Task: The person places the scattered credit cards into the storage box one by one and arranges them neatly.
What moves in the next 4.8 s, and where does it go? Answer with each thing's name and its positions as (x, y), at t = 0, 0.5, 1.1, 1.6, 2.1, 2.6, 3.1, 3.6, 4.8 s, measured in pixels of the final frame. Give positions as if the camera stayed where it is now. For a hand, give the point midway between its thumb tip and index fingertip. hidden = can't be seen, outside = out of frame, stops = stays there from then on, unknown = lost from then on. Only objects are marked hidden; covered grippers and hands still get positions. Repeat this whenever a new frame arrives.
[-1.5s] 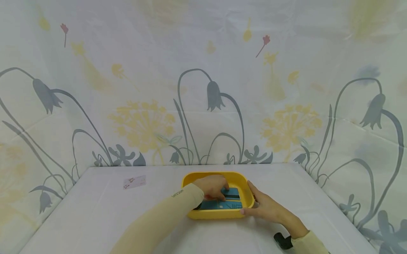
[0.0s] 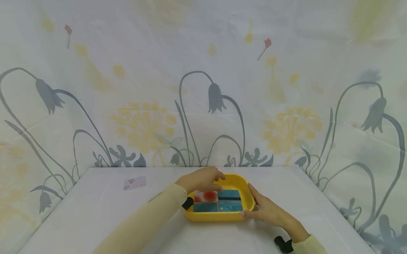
pale pink card: (135, 183) (135, 183) (135, 183) (135, 183) (135, 183) (137, 183) (137, 183) (137, 183) (145, 184)
left hand: (226, 186) (207, 182) (178, 182) (154, 184) (139, 183) (135, 183) (135, 186) (137, 185) (147, 185)

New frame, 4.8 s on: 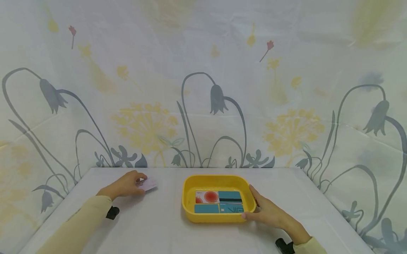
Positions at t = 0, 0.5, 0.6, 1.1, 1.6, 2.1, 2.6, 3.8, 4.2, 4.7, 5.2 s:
pale pink card: (147, 184) (161, 180) (163, 178) (180, 176) (196, 181) (205, 188) (207, 192) (208, 197) stops
left hand: (148, 186) (163, 180) (166, 178) (182, 176) (197, 182) (206, 190) (210, 194) stops

